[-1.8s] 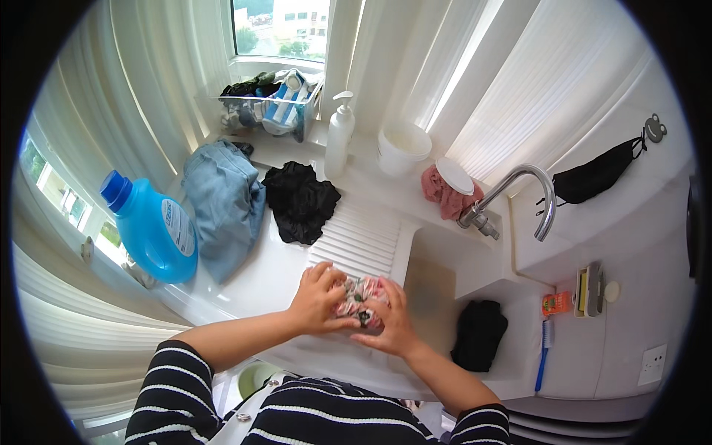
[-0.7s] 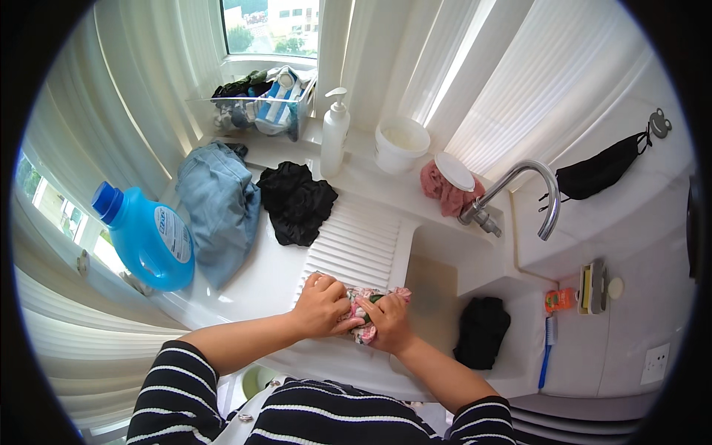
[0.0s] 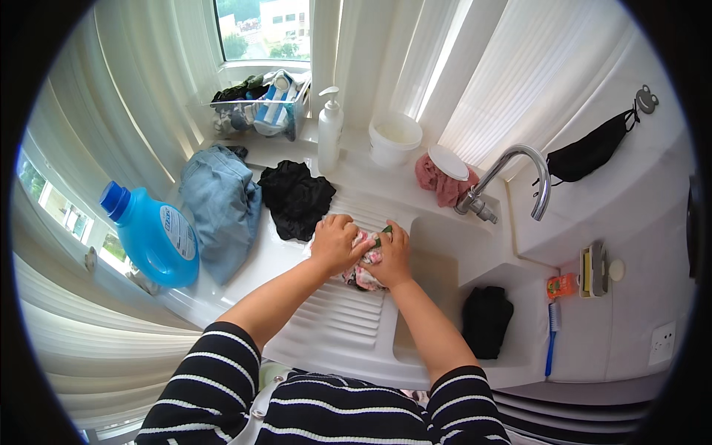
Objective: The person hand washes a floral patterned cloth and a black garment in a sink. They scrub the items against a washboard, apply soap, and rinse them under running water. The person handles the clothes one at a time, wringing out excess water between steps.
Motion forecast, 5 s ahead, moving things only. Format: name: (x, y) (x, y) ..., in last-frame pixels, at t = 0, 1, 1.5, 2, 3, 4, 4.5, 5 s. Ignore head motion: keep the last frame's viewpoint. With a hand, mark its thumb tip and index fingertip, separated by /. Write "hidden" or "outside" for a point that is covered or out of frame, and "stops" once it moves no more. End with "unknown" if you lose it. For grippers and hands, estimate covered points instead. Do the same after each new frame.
pink floral patterned cloth: (363, 258) (362, 261) (364, 257) (361, 285) (353, 301) (359, 295) (363, 297) (361, 285)
left hand: (371, 246)/(355, 237) (366, 272)/(354, 250) (366, 266)/(363, 246) (362, 279)/(350, 277) (354, 320)/(344, 311) (359, 325)/(353, 296) (366, 311)/(352, 294) (363, 303)/(353, 274)
right hand: (357, 264)/(375, 237) (359, 274)/(370, 254) (363, 272)/(372, 252) (358, 299)/(366, 278) (354, 327)/(365, 310) (357, 331)/(364, 301) (359, 326)/(369, 309) (355, 315)/(367, 276)

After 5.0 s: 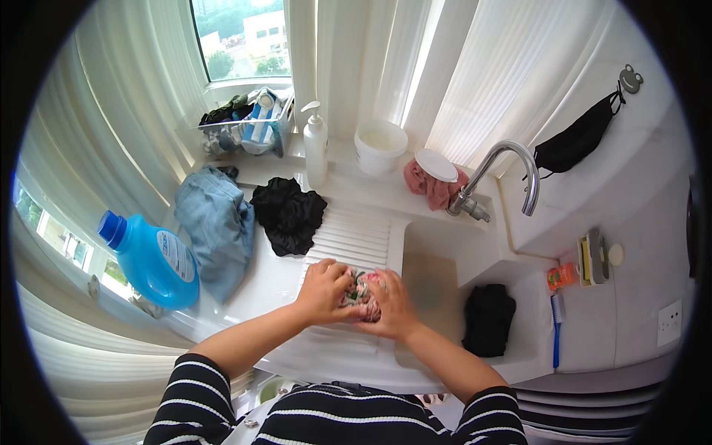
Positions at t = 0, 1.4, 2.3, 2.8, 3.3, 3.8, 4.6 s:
pink floral patterned cloth: (359, 293) (356, 278) (441, 300) (432, 300) (439, 304) (441, 310) (422, 292)
left hand: (363, 311)/(351, 282) (338, 268)/(323, 259) (423, 240)/(420, 243) (416, 289)/(407, 269) (420, 332)/(433, 305) (441, 273)/(428, 271) (423, 291)/(409, 267)
right hand: (356, 323)/(365, 283) (362, 297)/(371, 282) (478, 347)/(478, 344) (404, 340)/(408, 307) (459, 325)/(454, 309) (465, 311)/(468, 306) (415, 305)/(424, 288)

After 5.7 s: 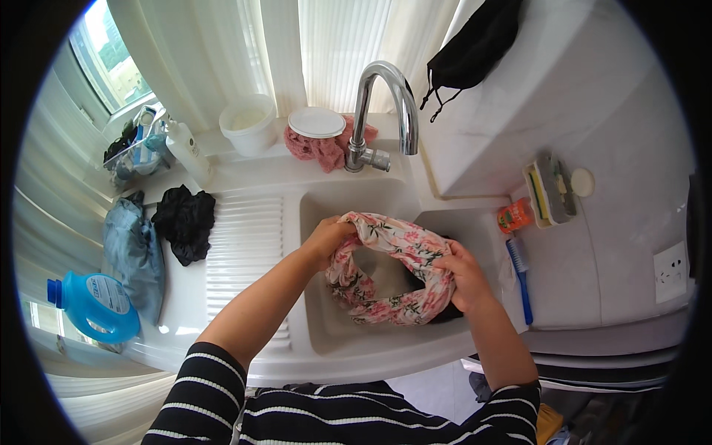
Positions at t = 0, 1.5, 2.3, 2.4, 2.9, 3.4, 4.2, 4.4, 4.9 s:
pink floral patterned cloth: (389, 265) (346, 283) (371, 259) (367, 260) (355, 247) (364, 246) (350, 260) (330, 251) (337, 253)
left hand: (359, 234)/(362, 229) (347, 244)/(368, 250) (349, 240)/(371, 236) (338, 241)/(363, 249) (335, 252)/(331, 220) (353, 276)/(378, 260) (335, 281)/(351, 268) (309, 266)/(312, 239) (340, 300)/(344, 297)
right hand: (436, 259)/(430, 242) (363, 293)/(342, 270) (417, 232)/(389, 218) (414, 230)/(389, 218) (391, 228)/(390, 220) (375, 216)/(364, 221) (352, 240)/(350, 236) (360, 222)/(355, 220) (341, 244)/(346, 241)

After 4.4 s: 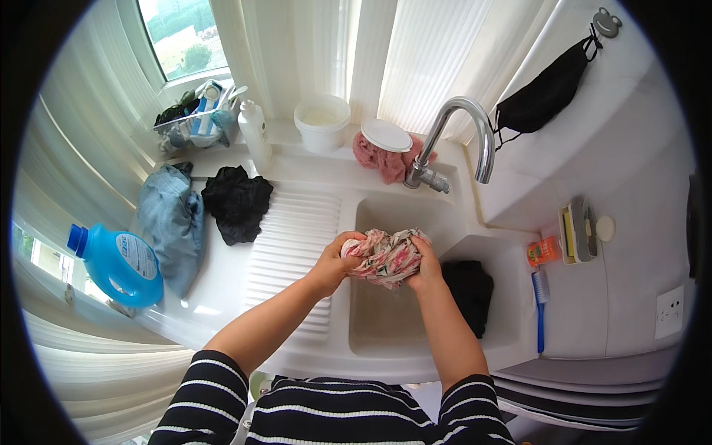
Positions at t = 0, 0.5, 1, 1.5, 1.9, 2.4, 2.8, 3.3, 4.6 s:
pink floral patterned cloth: (383, 257) (386, 261) (280, 198) (241, 190) (236, 190) stops
black garment: (468, 294) (468, 294) (468, 294) (468, 294) (463, 299) (399, 283) (399, 277) (400, 276) (423, 277)
left hand: (361, 267)/(369, 243) (383, 304)/(386, 302) (249, 177)/(254, 170) (237, 192)/(233, 171) (394, 299)/(403, 274) (381, 251)/(366, 242) (389, 302)/(383, 268) (388, 323)/(389, 272) (391, 269)/(390, 242)
right hand: (413, 236)/(407, 233) (388, 253)/(392, 251) (324, 188)/(320, 185) (301, 226)/(304, 217) (458, 293)/(469, 281) (387, 273)/(405, 246) (379, 274)/(382, 251) (410, 302)/(414, 268) (385, 275)/(389, 248)

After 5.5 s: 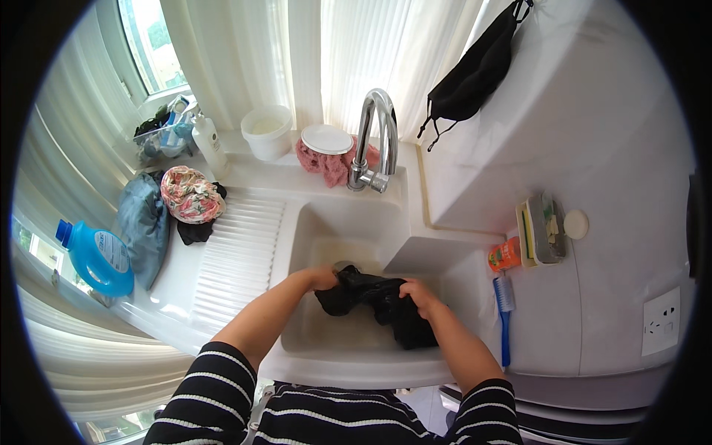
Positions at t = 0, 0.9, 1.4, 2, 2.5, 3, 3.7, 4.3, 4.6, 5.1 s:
black garment: (376, 301) (366, 282) (363, 282) (379, 317) (374, 322) (366, 316) (356, 313) (370, 318) (357, 333) (357, 333)
crumpled white tissue: hidden hidden hidden hidden hidden hidden (369, 312) (365, 283) (365, 268) (362, 261)
left hand: (343, 287)/(339, 280) (349, 274)/(345, 258) (342, 265)/(343, 261) (362, 288)/(363, 286) (355, 268)/(361, 278) (347, 290)/(349, 282) (357, 286)/(350, 281) (360, 309)/(355, 300) (371, 300)/(368, 259) (333, 257)/(363, 273)
right hand: (399, 291)/(391, 288) (336, 293)/(354, 259) (362, 292)/(368, 280) (382, 291)/(382, 285) (383, 287)/(392, 276) (382, 302)/(385, 295) (369, 306)/(370, 302) (415, 242)/(409, 238) (415, 228)/(410, 228) (416, 234)/(412, 237)

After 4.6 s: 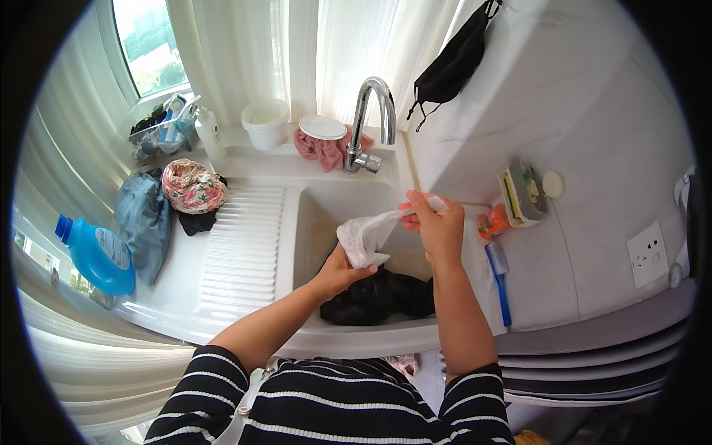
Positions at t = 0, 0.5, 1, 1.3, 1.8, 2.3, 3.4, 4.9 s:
crumpled white tissue: (368, 236) (365, 229) (360, 240) (363, 256) (363, 258) (342, 255) (409, 157) (272, 173)
left hand: (375, 267)/(368, 231) (338, 229)/(366, 242) (352, 235)/(366, 241) (348, 254)/(348, 257) (361, 258)/(367, 266) (331, 241)/(347, 243) (345, 264)/(346, 264) (268, 185)/(264, 168)
right hand: (412, 191)/(407, 194) (413, 199)/(408, 204) (360, 236)/(352, 226) (360, 256)/(354, 246) (363, 257)/(363, 254) (348, 263)/(345, 242) (406, 161)/(415, 149) (365, 250)/(364, 234)

